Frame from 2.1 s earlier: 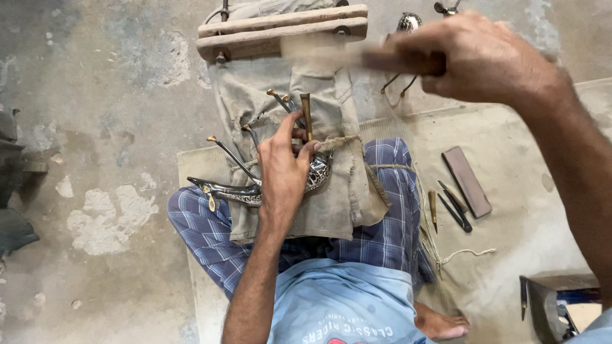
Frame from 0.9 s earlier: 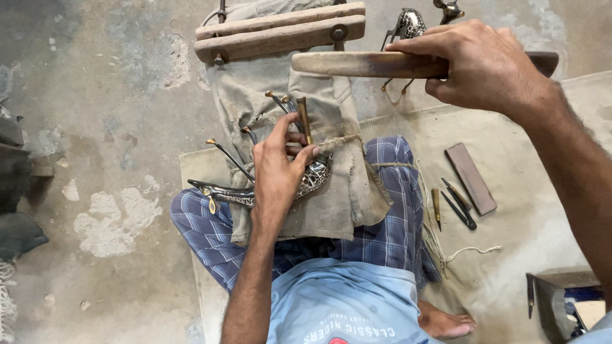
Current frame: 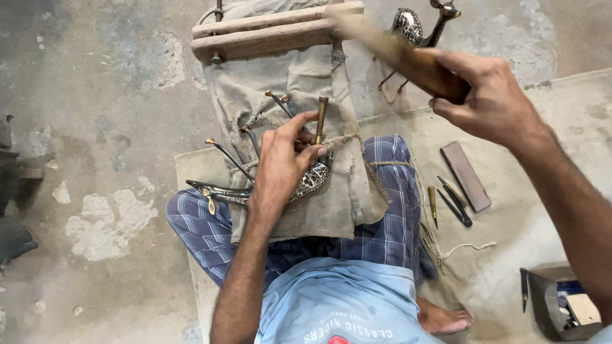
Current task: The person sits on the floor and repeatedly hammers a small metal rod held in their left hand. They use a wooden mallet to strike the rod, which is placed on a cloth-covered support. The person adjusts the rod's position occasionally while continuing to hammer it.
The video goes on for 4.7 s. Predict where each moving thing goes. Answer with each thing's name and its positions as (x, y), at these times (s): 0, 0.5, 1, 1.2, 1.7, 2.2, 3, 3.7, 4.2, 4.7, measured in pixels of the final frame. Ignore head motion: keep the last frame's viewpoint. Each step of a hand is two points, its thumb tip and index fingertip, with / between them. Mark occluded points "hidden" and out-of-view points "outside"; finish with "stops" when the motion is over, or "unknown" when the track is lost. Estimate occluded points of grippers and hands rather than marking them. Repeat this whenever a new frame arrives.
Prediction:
wooden mallet stick: (421, 67) (434, 179) (414, 173) (431, 186) (412, 190) (432, 187) (426, 193) (437, 193) (417, 206) (464, 209)
small metal rod punch: (320, 120) (341, 141) (347, 161) (347, 163) (349, 161) (349, 162) (350, 161) (348, 163) (349, 165) (350, 173)
left hand: (323, 149)/(317, 113) (326, 166)/(342, 132) (321, 175)/(348, 157) (321, 175)/(350, 160) (323, 174)/(351, 154) (323, 175)/(350, 157) (323, 175)/(351, 157) (322, 176)/(352, 156) (326, 178)/(353, 159) (325, 178)/(354, 164)
right hand: (433, 101)/(420, 49) (389, 199)/(399, 185) (399, 203)/(416, 192) (409, 204)/(419, 195) (421, 226)/(430, 189) (419, 218)/(434, 182) (417, 216)/(436, 184) (416, 216)/(432, 197) (393, 234)/(416, 207) (400, 217)/(411, 213)

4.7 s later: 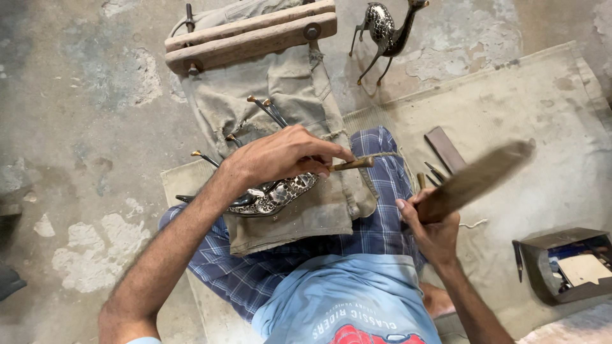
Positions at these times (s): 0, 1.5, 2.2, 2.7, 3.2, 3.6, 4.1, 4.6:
wooden mallet stick: (464, 186) (408, 178) (419, 187) (446, 210) (447, 132) (404, 142) (406, 147) (425, 138)
small metal rod punch: (351, 165) (350, 159) (351, 161) (337, 136) stops
left hand: (327, 173)/(354, 156) (328, 172)/(351, 151) (325, 175)/(350, 154) (323, 162)/(335, 132) (322, 161)/(338, 132) (323, 162)/(338, 132) (321, 157)/(336, 129) (323, 162)/(337, 131)
right hand: (403, 202)/(413, 196) (419, 212)/(428, 183) (414, 209)/(425, 190) (387, 223)/(398, 216) (411, 171)/(424, 167) (412, 173)/(424, 153) (416, 180)/(423, 145) (427, 168)/(436, 125)

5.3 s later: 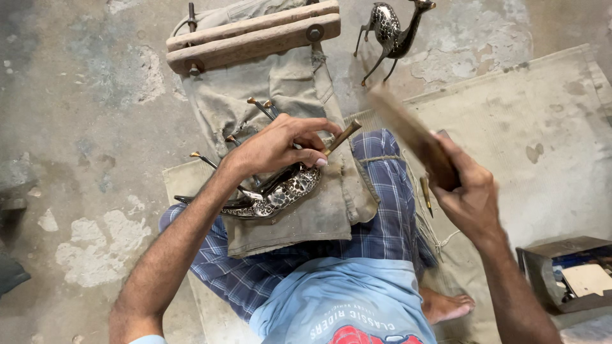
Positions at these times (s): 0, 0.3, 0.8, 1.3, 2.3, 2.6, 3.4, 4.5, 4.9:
wooden mallet stick: (423, 145) (438, 136) (434, 143) (411, 157) (432, 183) (416, 168) (446, 159) (433, 162) (416, 170)
small metal rod punch: (342, 138) (344, 139) (345, 139) (344, 140) (346, 143) (349, 153) stops
left hand: (326, 159)/(341, 131) (326, 159)/(342, 131) (325, 158)/(343, 131) (323, 162)/(344, 131) (328, 165)/(344, 137) (327, 169)/(349, 147) (331, 168)/(347, 139) stops
right hand: (429, 175)/(439, 133) (423, 177)/(436, 131) (418, 181)/(431, 137) (423, 190)/(425, 148) (391, 208)/(401, 193) (396, 200)/(405, 190) (407, 189)/(420, 177) (407, 195)/(419, 181) (407, 201)/(420, 183)

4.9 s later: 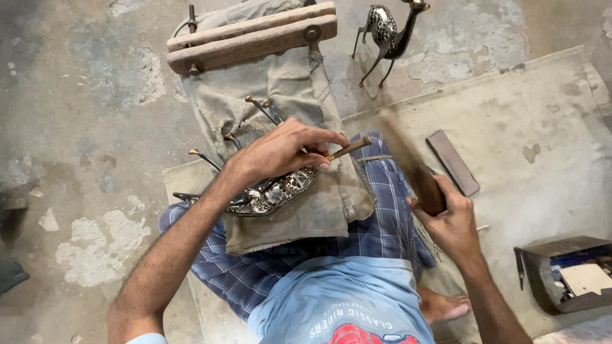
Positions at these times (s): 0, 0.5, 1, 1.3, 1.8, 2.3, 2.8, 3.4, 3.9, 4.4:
wooden mallet stick: (417, 172) (426, 172) (427, 183) (382, 143) (401, 126) (419, 121) (408, 114) (411, 120) (417, 118) (420, 117)
small metal rod punch: (349, 149) (350, 150) (289, 144) (294, 149) (290, 151) (292, 154) (293, 150) stops
left hand: (328, 168)/(349, 143) (330, 168)/(350, 143) (305, 166)/(287, 135) (306, 167)/(287, 146) (302, 168)/(283, 146) (305, 168)/(285, 150) (306, 168)/(286, 148) stops
right hand: (408, 203)/(421, 185) (403, 201)/(416, 185) (384, 208)/(392, 190) (397, 179)/(399, 140) (409, 136)/(385, 112) (420, 120)/(377, 107) (413, 122)/(390, 95) (413, 121)/(382, 104) (417, 122)/(387, 106) (425, 121)/(393, 106)

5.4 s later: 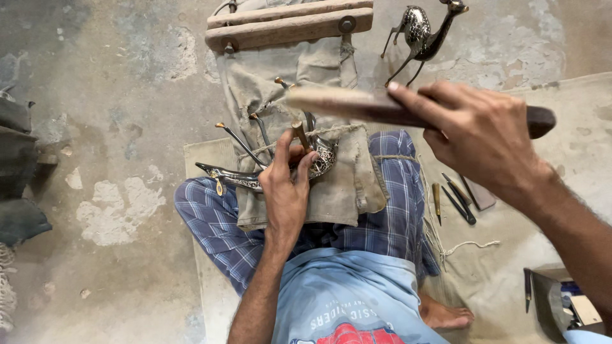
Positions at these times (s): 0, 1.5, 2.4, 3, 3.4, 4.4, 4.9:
wooden mallet stick: (416, 109) (424, 98) (428, 99) (441, 111) (457, 146) (388, 181) (421, 165)
small metal rod punch: (302, 137) (299, 134) (304, 131) (307, 131) (331, 132) (346, 147) (348, 144)
left hand: (312, 155)/(293, 128) (311, 152)/(292, 127) (312, 150)/(296, 122) (315, 152)/(299, 123) (325, 157)/(329, 123) (329, 170)/(345, 140) (330, 168)/(347, 139)
right hand: (423, 121)/(398, 94) (422, 99)/(388, 77) (434, 101)/(393, 83) (444, 115)/(405, 93) (410, 185)/(419, 166) (407, 214)/(405, 171) (422, 207)/(432, 161)

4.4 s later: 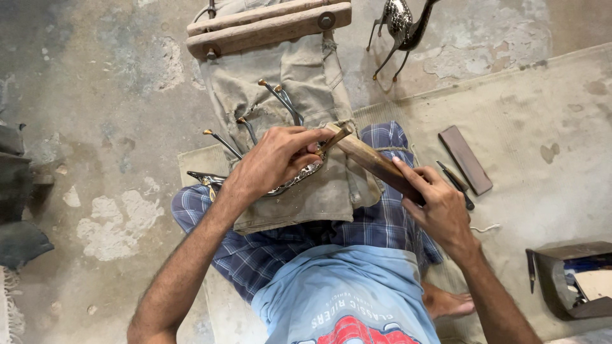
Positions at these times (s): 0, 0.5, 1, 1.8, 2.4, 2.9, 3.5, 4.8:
wooden mallet stick: (382, 169) (414, 151) (399, 163) (409, 164) (398, 173) (412, 180) (393, 170) (405, 157)
right hand: (404, 201)/(399, 158) (419, 193)/(424, 146) (417, 196)/(424, 147) (412, 202)/(421, 155) (406, 208)/(418, 163) (405, 209)/(423, 166) (408, 211)/(411, 162) (395, 202)/(408, 176)

